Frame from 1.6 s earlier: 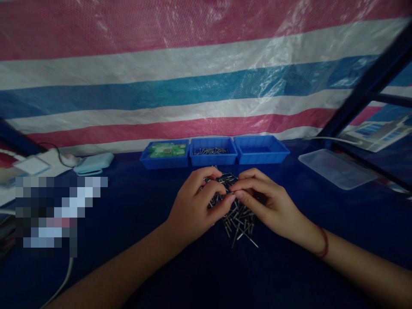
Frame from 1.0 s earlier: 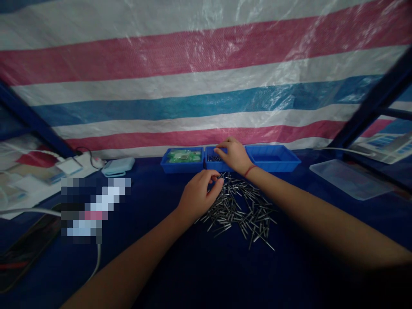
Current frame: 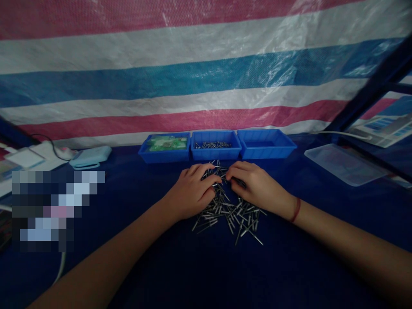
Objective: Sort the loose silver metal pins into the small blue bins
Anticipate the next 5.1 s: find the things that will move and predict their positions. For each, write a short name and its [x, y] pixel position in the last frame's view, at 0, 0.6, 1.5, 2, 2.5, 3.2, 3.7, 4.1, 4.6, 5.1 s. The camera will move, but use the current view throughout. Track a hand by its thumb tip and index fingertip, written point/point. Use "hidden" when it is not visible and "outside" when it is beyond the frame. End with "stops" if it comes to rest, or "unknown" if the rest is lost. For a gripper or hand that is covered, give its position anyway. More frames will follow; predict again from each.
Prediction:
silver metal pin: hidden [223, 177] [227, 178] [226, 182] [227, 180] [216, 135] hidden hidden hidden hidden
left hand: [211, 187]/[221, 182] [213, 187]/[221, 181] [223, 185]/[224, 185] [224, 187]/[228, 182] [223, 183]/[227, 177] [201, 164]/[202, 158] [203, 177]/[209, 174] [206, 187]/[211, 184] [209, 195]/[209, 186] [197, 198]/[200, 196]
right hand: [233, 182]/[226, 183] [226, 182]/[225, 184] [231, 182]/[229, 180] [231, 184]/[226, 181] [231, 184]/[226, 180] [220, 137]/[218, 141] [223, 173]/[213, 176] [226, 190]/[222, 192] [220, 202]/[212, 193] [216, 203]/[205, 196]

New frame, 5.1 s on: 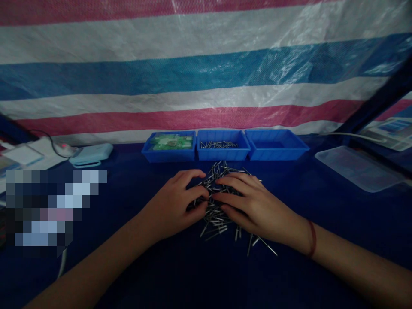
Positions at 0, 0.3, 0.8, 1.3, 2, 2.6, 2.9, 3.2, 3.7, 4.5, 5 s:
silver metal pin: hidden hidden [217, 189] [225, 202] [224, 197] [226, 206] [229, 139] [223, 143] hidden hidden hidden
silver metal pin: hidden hidden hidden hidden hidden hidden hidden hidden [205, 186] [217, 196] [218, 196]
left hand: [205, 202]/[208, 200] [209, 205]/[207, 200] [210, 205]/[213, 200] [222, 205]/[225, 201] [217, 198]/[220, 196] [220, 204]/[227, 206] [202, 184]/[208, 175] [195, 180]/[202, 176] [200, 189]/[209, 185] [216, 200]/[218, 193] [213, 196]/[218, 193]
right hand: [225, 208]/[213, 199] [223, 203]/[216, 200] [226, 199]/[223, 203] [225, 202]/[222, 207] [229, 201]/[227, 198] [235, 214]/[230, 210] [233, 140]/[233, 145] [224, 142]/[225, 144] [216, 197]/[206, 196] [223, 200]/[218, 202] [222, 198]/[219, 204]

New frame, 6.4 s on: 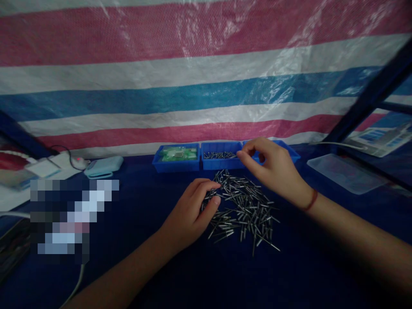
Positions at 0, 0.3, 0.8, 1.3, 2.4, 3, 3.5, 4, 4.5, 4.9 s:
pile of silver metal pins: [239, 209] [239, 209] [239, 209] [239, 209] [234, 206] [234, 206] [240, 205] [235, 202] [221, 203] [219, 204]
silver metal pin: [234, 154] [241, 144] hidden hidden hidden hidden hidden hidden hidden hidden
left hand: [216, 199]/[222, 187] [211, 197]/[215, 187] [195, 185]/[205, 181] [203, 189]/[208, 185] [213, 208]/[213, 181] [203, 192]/[207, 173] [221, 236]/[217, 183] [228, 227]/[221, 173] [206, 179]/[205, 159] [194, 166]/[204, 163]
right hand: [239, 152]/[241, 157] [242, 145]/[241, 147] [254, 173]/[252, 176] [254, 177]/[253, 182] [236, 197]/[229, 183] [247, 187]/[240, 185] [258, 196]/[246, 172] [254, 240]/[240, 176] [231, 212]/[224, 180] [236, 191]/[233, 194]

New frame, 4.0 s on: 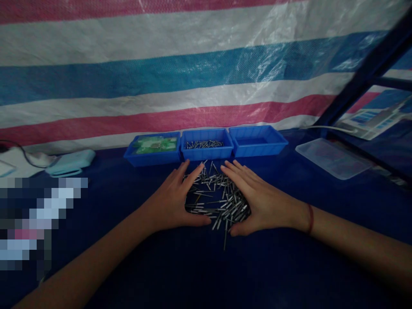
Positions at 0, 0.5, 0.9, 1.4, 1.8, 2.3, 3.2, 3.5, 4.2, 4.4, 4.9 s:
pile of silver metal pins: [216, 197] [196, 201] [193, 202] [198, 205] [208, 203] stops
silver metal pin: hidden hidden hidden hidden [217, 187] [217, 195] [212, 199] [210, 201] [250, 132] hidden hidden
left hand: [208, 223]/[202, 166] [181, 174]/[184, 151] [167, 159]/[183, 156] [179, 162]/[190, 165] [186, 168]/[191, 168] [214, 203]/[217, 196] [212, 206]/[213, 203] [210, 204]/[210, 202] [211, 203]/[216, 200] [209, 204]/[215, 202] [183, 194]/[189, 187]
right hand: [234, 236]/[222, 168] [210, 209]/[204, 174] [217, 184]/[214, 188] [218, 191]/[216, 194] [221, 189]/[216, 188] [222, 195]/[218, 189] [224, 200]/[221, 200] [220, 202]/[216, 199] [259, 133]/[256, 134] [258, 140]/[256, 142] [237, 173]/[238, 174]

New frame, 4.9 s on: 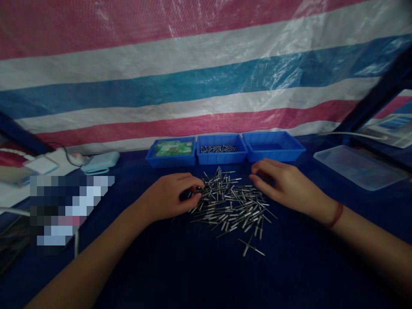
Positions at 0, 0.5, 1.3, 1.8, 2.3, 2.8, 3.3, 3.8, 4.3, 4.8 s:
silver metal pin: hidden [205, 194] [222, 191] [233, 203] [236, 201] [236, 207] [229, 204] [270, 132] hidden hidden
left hand: [199, 195]/[204, 189] [206, 201]/[205, 197] [216, 189]/[220, 192] [232, 204]/[234, 204] [235, 208]/[235, 212] [239, 215]/[238, 217] [229, 208]/[230, 203] [213, 187]/[213, 179] [190, 183]/[192, 183] [193, 187]/[189, 190]
right hand: [252, 178]/[253, 179] [248, 185]/[244, 188] [236, 204]/[228, 193] [238, 208]/[238, 217] [243, 199]/[242, 200] [243, 206]/[242, 207] [240, 206]/[236, 206] [276, 138]/[273, 139] [258, 165]/[253, 159] [251, 180]/[243, 174]

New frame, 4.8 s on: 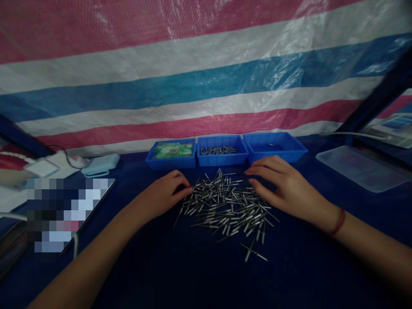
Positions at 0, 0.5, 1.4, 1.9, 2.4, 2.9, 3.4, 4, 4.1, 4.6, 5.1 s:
silver metal pin: [192, 188] [202, 183] [236, 210] [235, 211] [228, 207] [246, 164] [273, 145] hidden hidden hidden hidden
silver metal pin: hidden hidden hidden hidden hidden hidden hidden [194, 180] [213, 183] [232, 206] [232, 206]
left hand: [193, 190]/[190, 192] [202, 183]/[203, 188] [240, 214]/[238, 216] [240, 217]/[239, 218] [231, 210]/[232, 208] [218, 198]/[215, 182] [187, 183]/[192, 180] [192, 186]/[192, 191] [209, 189]/[211, 193] [230, 214]/[234, 205] [231, 212]/[233, 205]
right hand: [252, 183]/[244, 176] [242, 193]/[235, 188] [241, 211]/[239, 208] [242, 210]/[239, 209] [244, 207]/[240, 208] [259, 168]/[254, 174] [276, 151]/[273, 149] [245, 188]/[238, 186] [238, 197]/[232, 190] [238, 204]/[234, 204] [239, 205]/[232, 203]

